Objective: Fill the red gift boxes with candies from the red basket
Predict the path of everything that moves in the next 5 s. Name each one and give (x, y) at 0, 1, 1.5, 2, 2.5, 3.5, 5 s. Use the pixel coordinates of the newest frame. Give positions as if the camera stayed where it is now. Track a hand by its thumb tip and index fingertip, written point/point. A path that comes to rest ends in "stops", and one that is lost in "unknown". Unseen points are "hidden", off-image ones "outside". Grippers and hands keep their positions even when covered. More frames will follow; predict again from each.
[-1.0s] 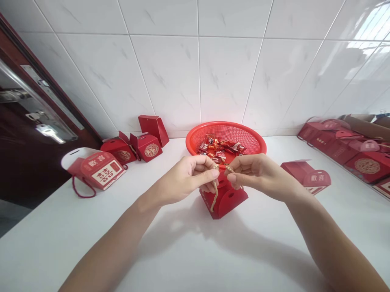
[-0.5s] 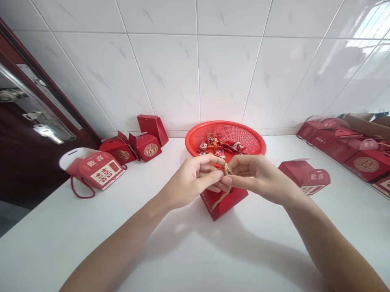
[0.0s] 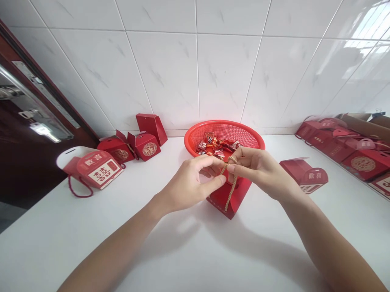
red gift box with gold cord handles: (230, 193) (231, 195) (263, 188) (276, 174) stops
left hand: (227, 178)/(230, 172) (236, 192)/(230, 191) (232, 199)/(236, 190) (231, 206)/(235, 203) (233, 214)/(237, 212) (237, 211)/(237, 213) (237, 211)/(238, 213)
right hand: (225, 167)/(234, 170) (236, 171)/(234, 177) (275, 161)/(271, 165) (301, 151)/(290, 156) (301, 154)/(291, 160) (298, 155)/(288, 160) (297, 159)/(287, 161)

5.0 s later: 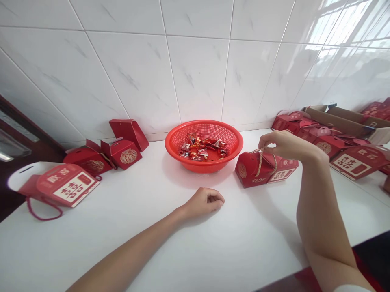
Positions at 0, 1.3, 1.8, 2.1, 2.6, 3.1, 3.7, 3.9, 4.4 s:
red gift box with gold cord handles: (254, 169) (256, 169) (255, 168) (250, 175) (253, 166) (260, 169) (261, 172) stops
left hand: (222, 206)/(223, 207) (222, 206)/(223, 207) (222, 206)/(224, 208) (222, 206)/(223, 207) (228, 203)/(230, 202) (250, 191)/(250, 187) stops
right hand: (269, 150)/(262, 154) (264, 142)/(258, 150) (262, 143)/(257, 151) (260, 144)/(258, 152) (270, 142)/(265, 151) (274, 144)/(270, 153) (284, 149)/(276, 157) stops

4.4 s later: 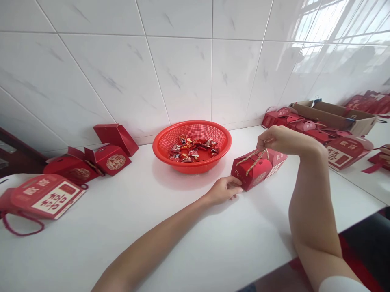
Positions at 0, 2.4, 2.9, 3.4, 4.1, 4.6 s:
red gift box with gold cord handles: (251, 170) (251, 169) (251, 169) (251, 169) (266, 151) (279, 145)
red gift box with rounded top and cream label: (277, 161) (277, 161) (277, 161) (277, 161) (286, 147) (297, 141)
right hand: (269, 146)/(262, 155) (204, 186)/(204, 186) (202, 183)/(202, 185) (209, 187)/(206, 185) (241, 163)/(238, 163) (252, 153)/(249, 154)

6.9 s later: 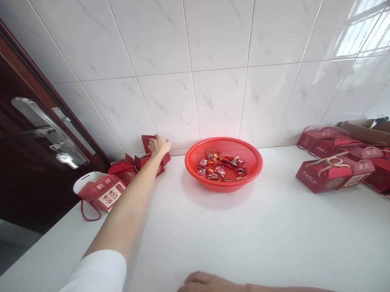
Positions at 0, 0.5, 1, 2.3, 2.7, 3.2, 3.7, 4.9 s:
tall red gift box with window: (155, 148) (168, 144) (171, 180) (208, 213) stops
left hand: (168, 140)/(159, 136) (149, 135)/(148, 129) (154, 151)/(155, 145) (197, 150)/(194, 161) (212, 179)/(212, 171) (222, 176)/(226, 166) (217, 161)/(220, 150) (213, 170)/(217, 171)

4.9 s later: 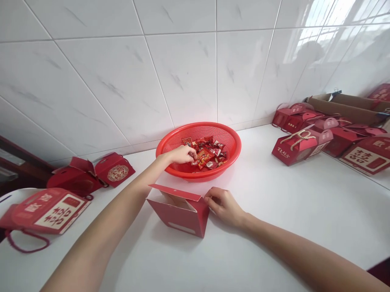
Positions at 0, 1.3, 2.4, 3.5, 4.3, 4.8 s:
red candy packet with white label: hidden hidden (220, 174) (215, 198) stops
left hand: (191, 160)/(196, 161) (204, 152)/(207, 152) (221, 184)/(217, 184) (211, 164)/(213, 154) (220, 163)/(224, 159) (218, 164)/(219, 155)
right hand: (208, 199)/(207, 207) (211, 192)/(210, 200) (230, 173)/(228, 182) (208, 191)/(214, 190) (208, 190)/(212, 190) (210, 188)/(211, 187)

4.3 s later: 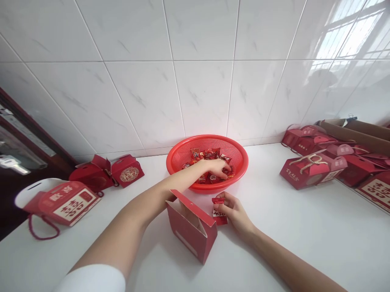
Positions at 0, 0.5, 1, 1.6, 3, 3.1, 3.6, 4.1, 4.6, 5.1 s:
red candy packet with white label: (219, 211) (219, 210) (220, 209) (225, 207) (225, 213) (226, 212) (226, 211) (226, 213) (226, 215) (225, 216)
dark red wrapped candy: hidden hidden hidden (223, 157) (218, 203) (219, 202) (219, 201) (220, 204) (215, 210) (212, 210)
small red and white wrapped candy: hidden hidden hidden hidden hidden hidden (218, 166) (225, 193) (218, 202) (216, 202)
left hand: (226, 177)/(230, 173) (224, 177)/(225, 169) (225, 173)/(229, 171) (223, 157)/(229, 160) (216, 184)/(218, 181) (217, 180)/(215, 177) (217, 166)/(217, 167) (226, 185)/(224, 186) (225, 184)/(230, 182) (211, 167)/(214, 163)
right hand: (213, 204)/(216, 204) (214, 201)/(216, 200) (215, 201)/(215, 199) (219, 197)/(220, 199) (216, 205)/(217, 201) (217, 204)/(217, 199) (218, 201)/(217, 195) (228, 184)/(217, 192) (217, 202)/(214, 201) (215, 203)/(214, 204)

